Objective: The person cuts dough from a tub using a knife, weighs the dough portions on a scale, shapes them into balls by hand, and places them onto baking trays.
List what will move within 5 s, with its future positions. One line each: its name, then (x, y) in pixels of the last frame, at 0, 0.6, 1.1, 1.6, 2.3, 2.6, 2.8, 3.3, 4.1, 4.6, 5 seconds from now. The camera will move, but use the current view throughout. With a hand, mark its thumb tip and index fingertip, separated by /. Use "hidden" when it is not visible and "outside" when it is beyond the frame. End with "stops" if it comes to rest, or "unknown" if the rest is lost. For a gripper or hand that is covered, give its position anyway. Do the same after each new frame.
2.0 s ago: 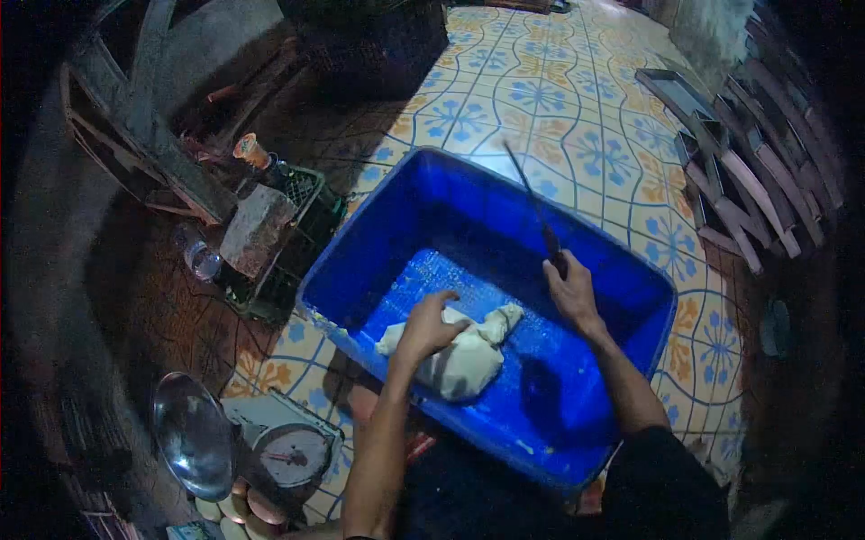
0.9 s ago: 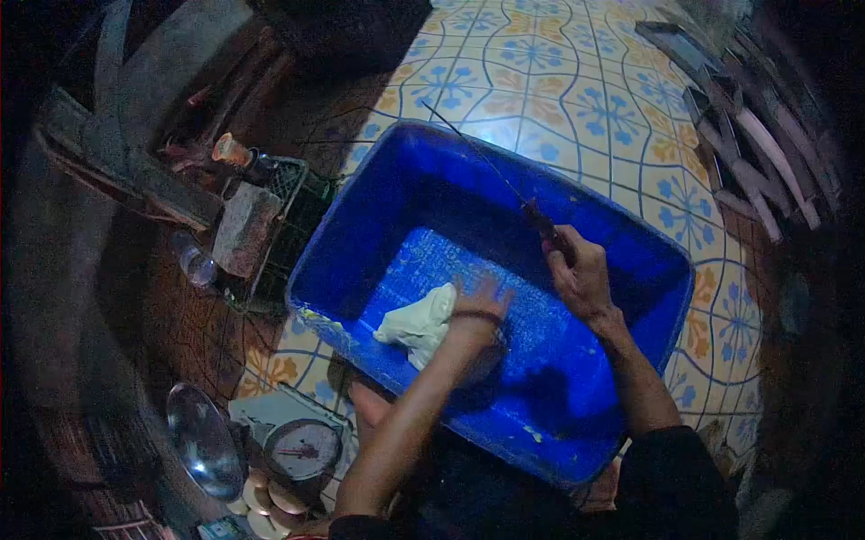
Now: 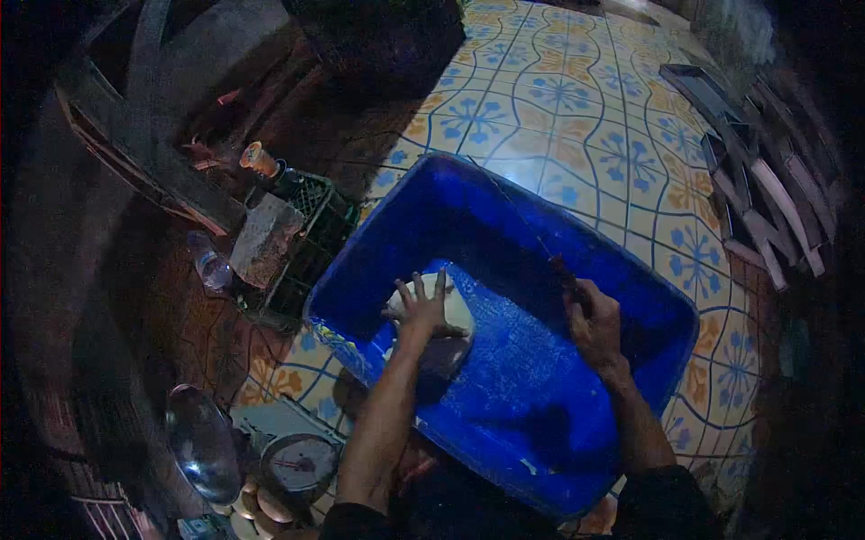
long knife with dark handle: (541, 243) (538, 219) (557, 226) (465, 299) (389, 454) (397, 473) (340, 384) (325, 360) (379, 357) (470, 321) (378, 351)
large lump of pale dough: (435, 324) (431, 329) (405, 358) (351, 424) (300, 470) (275, 471) (247, 492) (138, 518) (210, 456) (208, 469) (214, 464)
left hand: (464, 330)/(437, 270) (437, 301)/(426, 293) (365, 362)/(344, 336) (296, 432)/(293, 412) (246, 486)/(236, 463) (218, 481)/(209, 456) (200, 511)/(184, 480) unknown
right hand: (574, 301)/(572, 287) (573, 294)/(572, 284) (565, 294)/(568, 300) (475, 399)/(473, 396) (399, 503)/(401, 474) (394, 509)/(397, 487) (351, 464)/(356, 433) (333, 422)/(338, 402) (406, 414)/(410, 415) (481, 371)/(479, 371) (399, 419)/(398, 412)

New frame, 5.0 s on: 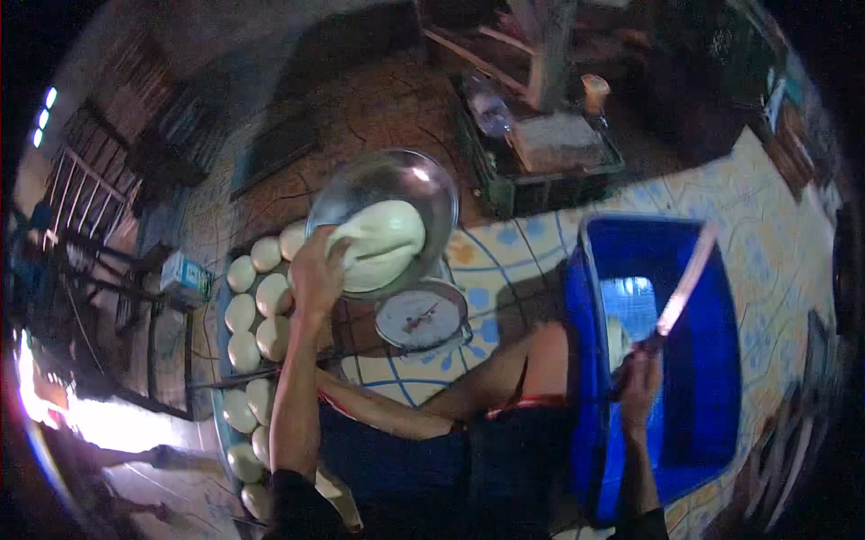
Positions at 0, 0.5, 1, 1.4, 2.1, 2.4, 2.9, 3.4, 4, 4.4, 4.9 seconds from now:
long knife with dark handle: (677, 300) (356, 303) (337, 194) (333, 187) (446, 237) (373, 202) (303, 214) (694, 315) (679, 337) (671, 333) (664, 323)
large lump of pale dough: (377, 246) (363, 241) (323, 254) (346, 244) (379, 244) (362, 245) (384, 243) stops
small knobbly dough scrap: hidden hidden hidden hidden hidden hidden (338, 191) (633, 392) (649, 369) stops
left hand: (345, 239)/(332, 227) (320, 180)/(321, 179) (366, 212)/(365, 223) (484, 246)/(430, 280) (324, 280)/(322, 254) (317, 256)/(316, 241) (299, 234)/(288, 184) (575, 461)/(615, 421) (448, 362)/(452, 355) (367, 267)/(373, 264) (374, 215)/(379, 205)
right hand: (642, 352)/(631, 348) (358, 335)/(352, 328) (341, 245)/(335, 260) (333, 222)/(318, 225) (429, 296)/(422, 294) (361, 260)/(365, 266) (305, 268)/(302, 276) (654, 370)/(655, 358) (677, 376)/(678, 368) (668, 374)/(669, 364) (658, 370)/(656, 363)

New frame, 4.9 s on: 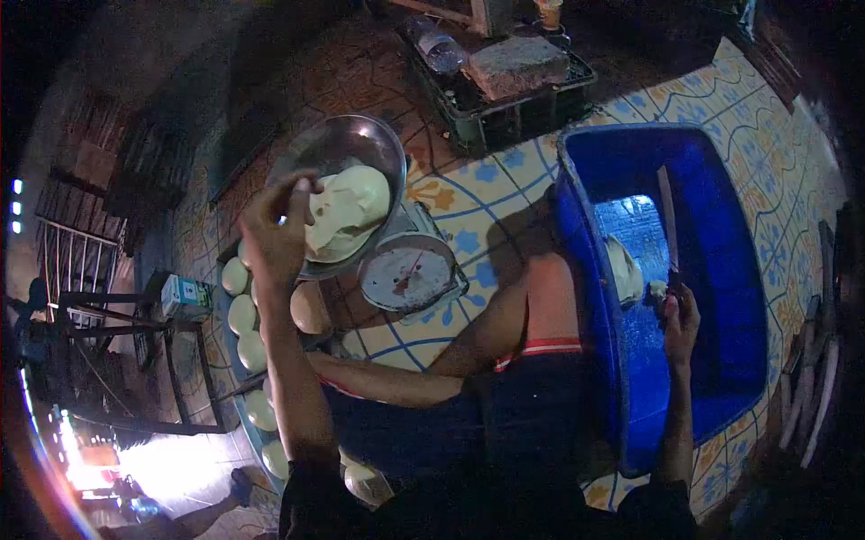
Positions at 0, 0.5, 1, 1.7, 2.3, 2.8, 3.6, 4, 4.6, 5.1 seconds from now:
long knife with dark handle: (670, 243) (555, 155) (343, 253) (716, 225) (700, 258) (680, 266) hidden hidden hidden hidden
large lump of pale dough: (343, 212) (352, 210) (344, 201) (340, 214) (340, 214) (340, 214) (317, 219) (344, 121) (433, 358) (429, 354)
small dough scrap: hidden hidden hidden (679, 332) (663, 323) (663, 323) hidden hidden hidden hidden
left hand: (307, 187)/(312, 174) (345, 173)/(341, 168) (318, 177)/(322, 183) (562, 376)/(569, 344) (548, 374)/(555, 359) (292, 315)/(283, 304) (298, 246)/(278, 245) (306, 239)/(281, 237) (377, 345)/(407, 332) (363, 353)/(394, 342)
right hand: (672, 297)/(669, 289) (570, 236)/(565, 200) (343, 294)/(345, 253) (684, 297)/(682, 279) (691, 295)/(697, 283) (677, 293)/(680, 285) (301, 220)/(299, 211) (363, 24)/(328, 39) (460, 288)/(453, 284) (467, 330)/(447, 319)

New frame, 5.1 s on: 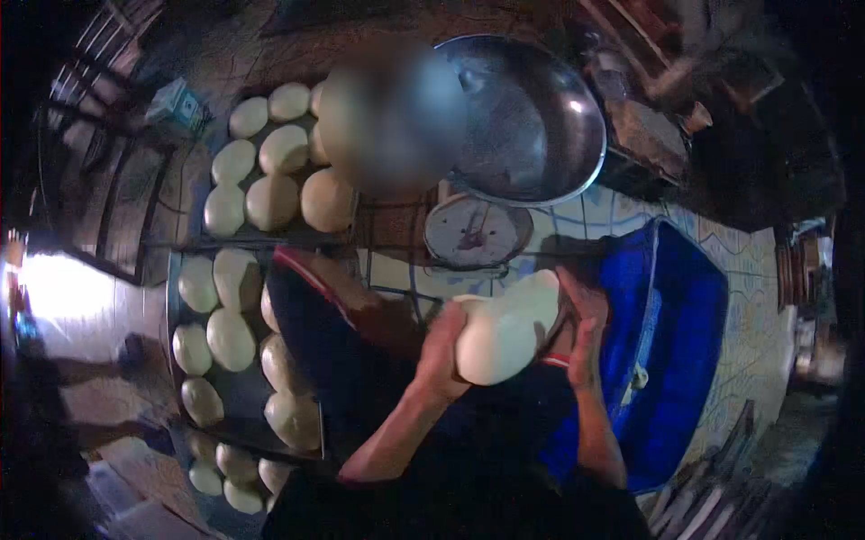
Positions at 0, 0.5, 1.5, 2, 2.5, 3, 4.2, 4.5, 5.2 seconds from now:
long knife with dark handle: hidden hidden hidden hidden hidden hidden (639, 343) (700, 377) (706, 372)
large lump of pale dough: (503, 331) (488, 337) (466, 348) (409, 419) (294, 429) outside hidden hidden hidden
medium lump of pale dough: (629, 339) (629, 339) (629, 339) (629, 339) (629, 339) (629, 339) (629, 339) (620, 348) (725, 379)
left hand: (450, 299)/(480, 302) (465, 305)/(477, 318) (419, 310)/(437, 291) (373, 458)/(354, 325) (286, 469)/(260, 470) outside (672, 385)/(678, 376) (641, 347)/(642, 302) (726, 391)/(744, 356)
right hand: (566, 329)/(534, 305) (493, 338)/(501, 301) (481, 329)/(487, 336) (402, 410)/(409, 391) (284, 407)/(267, 353) (317, 410)/(310, 380) (614, 376)/(630, 367) (695, 387)/(689, 382) (682, 391)/(688, 386)

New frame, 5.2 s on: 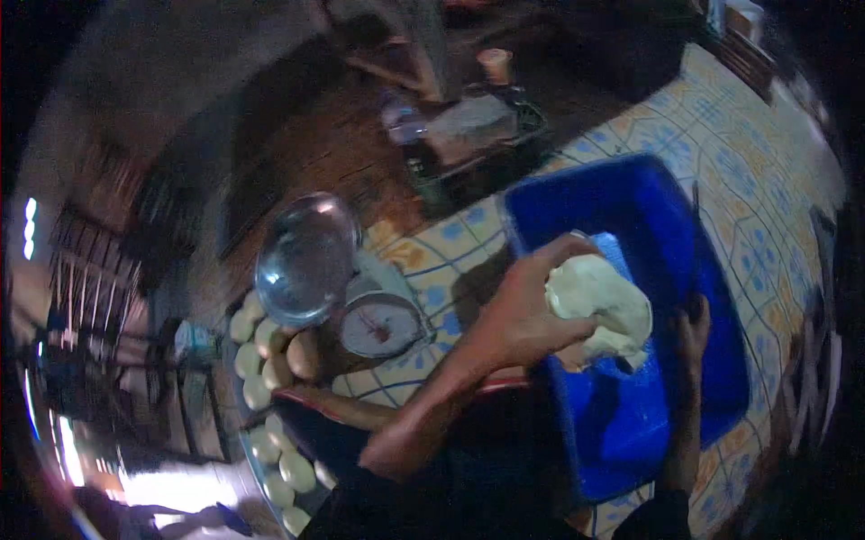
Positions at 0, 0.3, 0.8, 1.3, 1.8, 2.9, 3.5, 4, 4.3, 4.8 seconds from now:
long knife with dark handle: (696, 263) (659, 265) (631, 324) (631, 319) (416, 208) (626, 263) (637, 285) (390, 234) (313, 255) (306, 244)
medium lump of pale dough: (599, 305) (292, 235) (291, 273) (304, 280) (302, 280) (312, 283) stops
left hand: (593, 325)/(595, 260) (306, 267)/(304, 226) (294, 306)/(256, 239) (265, 276)/(258, 258) (286, 256)/(282, 246) (441, 403)/(424, 367) (268, 319)/(270, 313) (292, 291)/(285, 277) (303, 290)/(296, 278) (297, 282)/(295, 273)
right hand: (682, 307)/(690, 294) (661, 310)/(668, 292) (646, 332)/(659, 321) (649, 324)/(655, 316) (430, 271)/(436, 233) (596, 325)/(606, 296) (625, 325)/(637, 308) (418, 301)/(415, 274) (326, 293)/(322, 277) (318, 285)/(318, 264)

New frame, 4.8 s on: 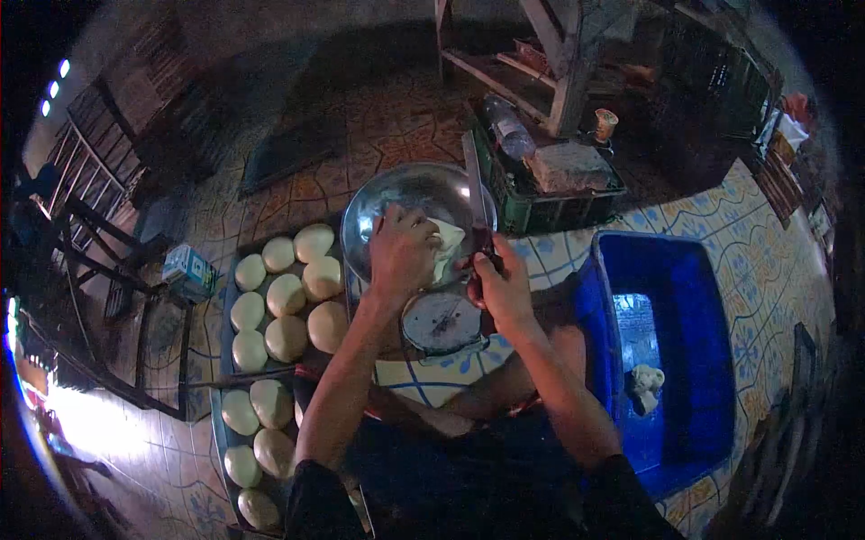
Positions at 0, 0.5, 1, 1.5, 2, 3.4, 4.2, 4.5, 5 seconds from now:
long knife with dark handle: (478, 209) (456, 296) (688, 338) hidden hidden hidden hidden hidden hidden
medium lump of pale dough: (435, 247) (427, 248) (427, 248) (427, 248) (402, 244) (456, 391) (461, 390) (449, 401) (458, 392)
left hand: (433, 243)/(433, 234) (493, 275)/(473, 245) (517, 379)/(510, 356) (360, 287)/(346, 269) (372, 267)/(360, 246) (398, 375)/(426, 367) (424, 373)/(429, 368) (431, 391)/(430, 392) (427, 382)/(433, 363)
right hand: (479, 255)/(477, 234) (484, 364)/(476, 339) (673, 369)/(681, 356) (599, 324)/(596, 303) (401, 237)/(403, 217) (498, 346)/(480, 353) (486, 368)/(488, 364) (450, 395)/(462, 381) (441, 403)/(453, 381)

